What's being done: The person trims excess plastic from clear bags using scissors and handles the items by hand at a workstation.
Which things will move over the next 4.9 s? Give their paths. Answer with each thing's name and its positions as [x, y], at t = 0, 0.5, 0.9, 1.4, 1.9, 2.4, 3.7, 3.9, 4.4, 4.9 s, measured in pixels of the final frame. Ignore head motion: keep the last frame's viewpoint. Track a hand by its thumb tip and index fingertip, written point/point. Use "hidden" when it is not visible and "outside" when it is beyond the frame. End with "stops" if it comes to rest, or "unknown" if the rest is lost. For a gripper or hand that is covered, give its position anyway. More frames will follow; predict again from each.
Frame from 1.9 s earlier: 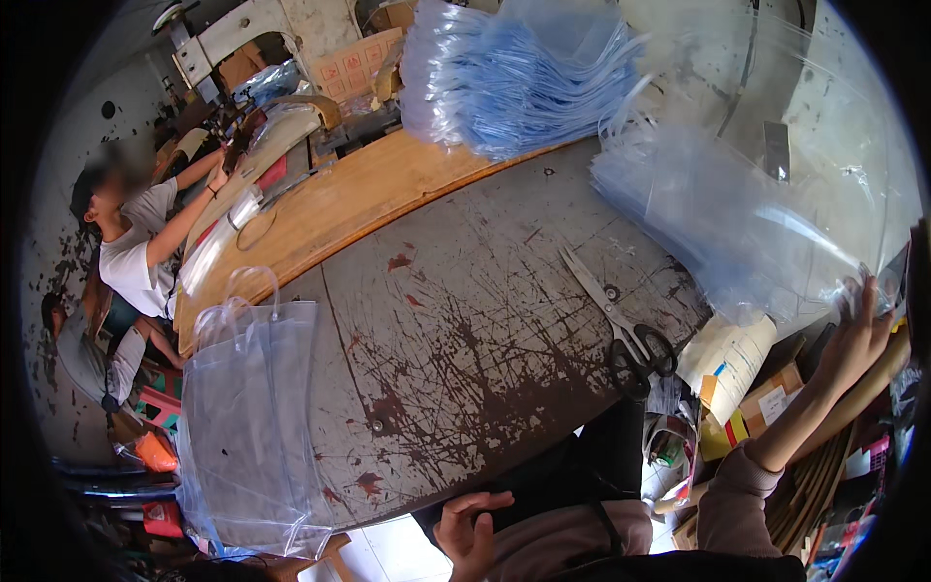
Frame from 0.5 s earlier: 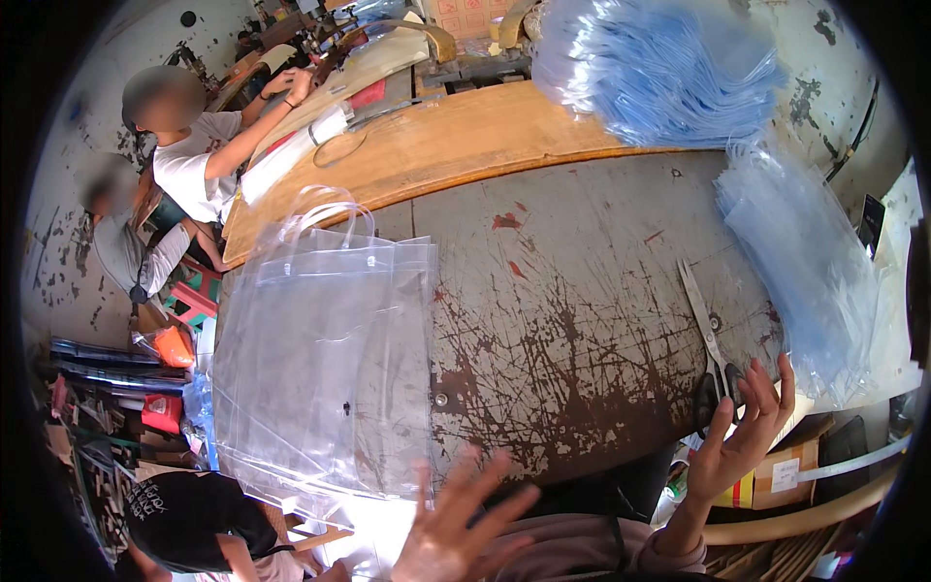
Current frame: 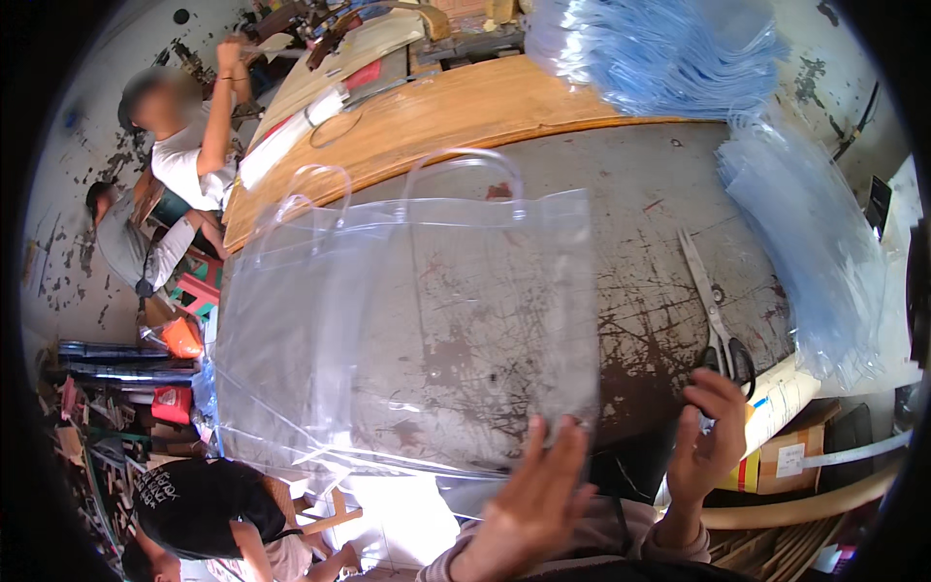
clear plastic bag with handles: [473, 338] [541, 339] [544, 336] [549, 330] [552, 322] [550, 317] [574, 327] [528, 303] [497, 349] [509, 327]
left hand: [588, 491]/[577, 439] [622, 518]/[625, 469] [581, 417]/[578, 380] [550, 464]/[559, 445] [422, 429]/[375, 395] [467, 452]/[475, 417] [397, 461]/[395, 434] [333, 474]/[339, 465] [619, 512]/[613, 451] [622, 474]/[618, 403]
right hand: [686, 405]/[693, 388] [638, 415]/[647, 386] [641, 411]/[650, 385] [642, 408]/[649, 381] [658, 406]/[669, 367] [694, 380]/[691, 358] [704, 429]/[700, 404] [692, 431]/[686, 404] [634, 424]/[625, 410] [634, 436]/[640, 393]

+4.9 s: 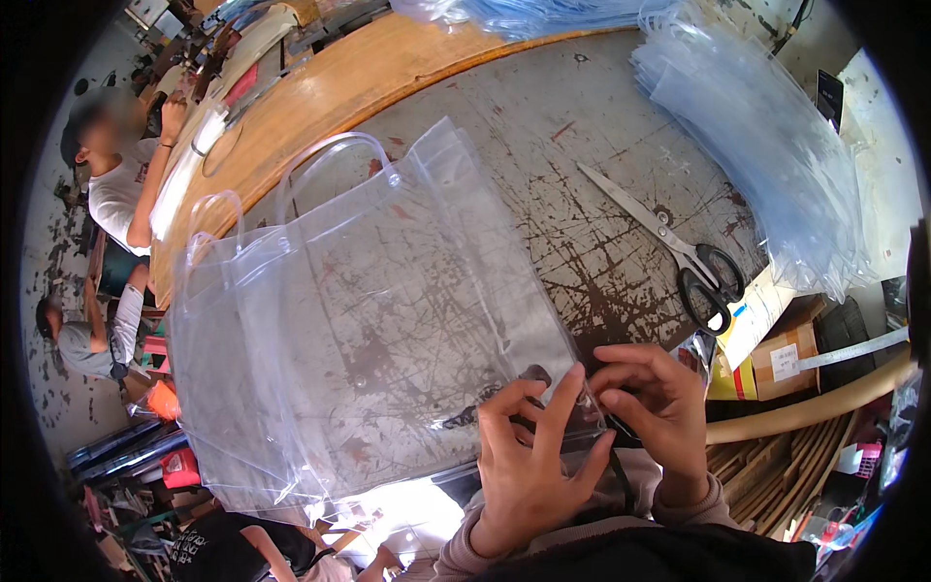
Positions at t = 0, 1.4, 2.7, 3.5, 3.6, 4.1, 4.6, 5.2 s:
black-handled scissors: [681, 252] [681, 252] [641, 398] [724, 409] [731, 410] [758, 412] [705, 416] [633, 403]
left hand: [599, 438]/[570, 369] [531, 438]/[542, 384] [565, 463]/[575, 399] [576, 461]/[596, 396] [583, 456]/[600, 394] [578, 453]/[588, 391] [570, 456]/[570, 394] [587, 458]/[585, 393]
right hand: [601, 397]/[597, 347] [606, 391]/[602, 363] [622, 483]/[638, 414] [734, 470]/[743, 440] [730, 469]/[738, 441] [760, 458]/[766, 422] [699, 465]/[711, 423] [627, 451]/[653, 403]

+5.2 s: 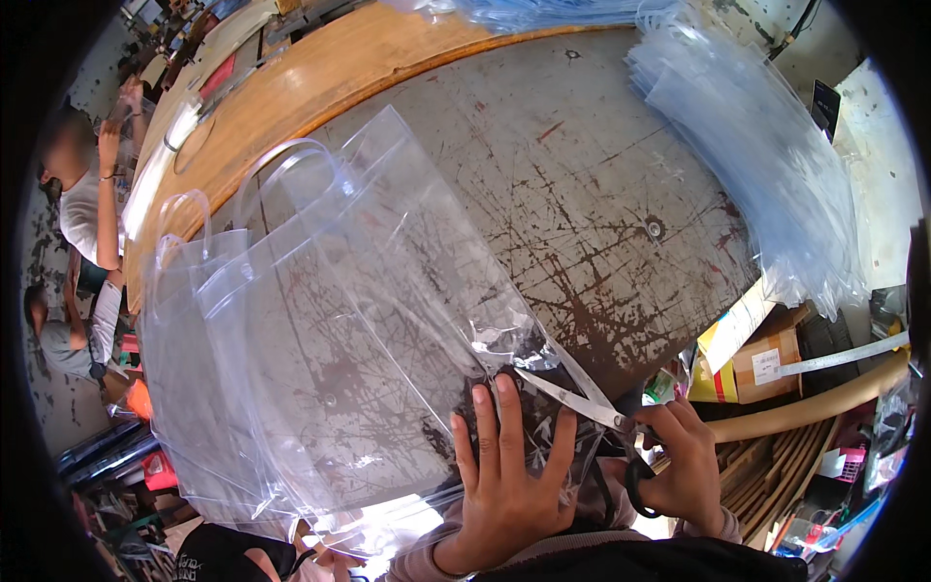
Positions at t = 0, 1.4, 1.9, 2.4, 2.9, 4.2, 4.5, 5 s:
clear plastic bag with handles: [371, 335] [372, 345] [375, 346] [378, 346] [376, 347] hidden [377, 348] [381, 350]
left hand: [567, 475]/[563, 411] [572, 492]/[583, 409] [578, 499]/[586, 419] [578, 506]/[587, 427] [573, 504]/[586, 427] unknown
right hand: [608, 466]/[635, 418] [605, 491]/[608, 443] [599, 492]/[604, 438] [595, 497]/[591, 428] [598, 492]/[601, 433] [594, 494]/[602, 437] [590, 498]/[594, 429] [592, 493]/[602, 430]

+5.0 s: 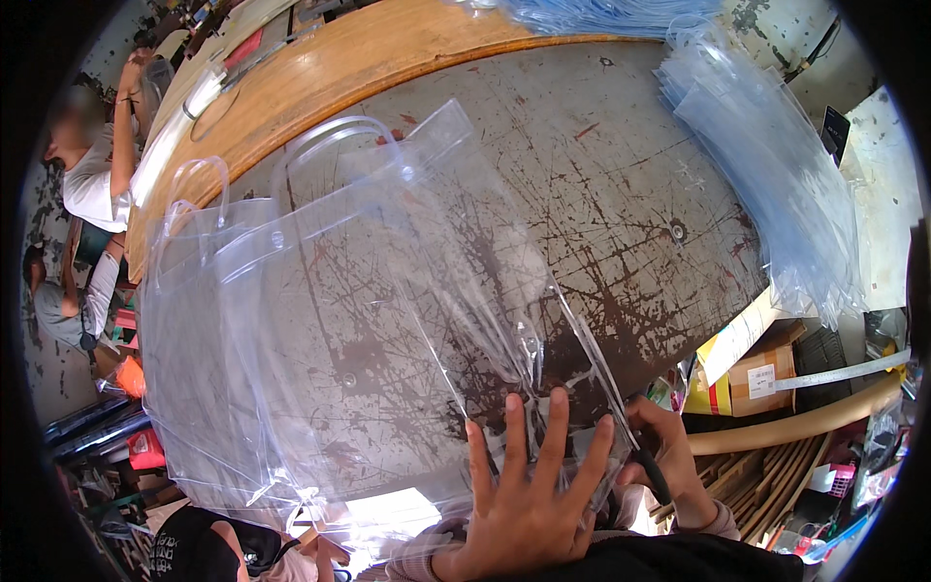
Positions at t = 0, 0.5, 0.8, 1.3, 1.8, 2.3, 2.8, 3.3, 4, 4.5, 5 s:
black-handled scissors: [621, 412] [621, 409] [620, 410] [621, 410] [622, 410] [625, 411] [625, 409] [628, 411] [721, 292] [674, 246] [679, 252]
clear plastic bag with handles: [403, 332] [409, 329] [409, 329] [410, 333] [418, 336] [428, 338] [430, 338] [436, 341] [422, 337] stops
left hand: [585, 495]/[607, 424] [594, 491]/[613, 427] [598, 491]/[616, 426] [588, 497]/[614, 429] [588, 502]/[617, 439] [591, 504]/[620, 446] [591, 510]/[625, 452] [592, 516]/[623, 459] [562, 514]/[605, 449] [574, 509]/[603, 448] [571, 506]/[603, 449]
right hand: [607, 485]/[615, 426] [606, 486]/[617, 419] [604, 486]/[613, 423] [601, 462]/[615, 415] [601, 459]/[615, 416] [602, 459]/[617, 417] [598, 468]/[616, 419] [608, 468]/[622, 411] [693, 361]/[735, 301] [692, 301]/[695, 263] [613, 376]/[617, 356]

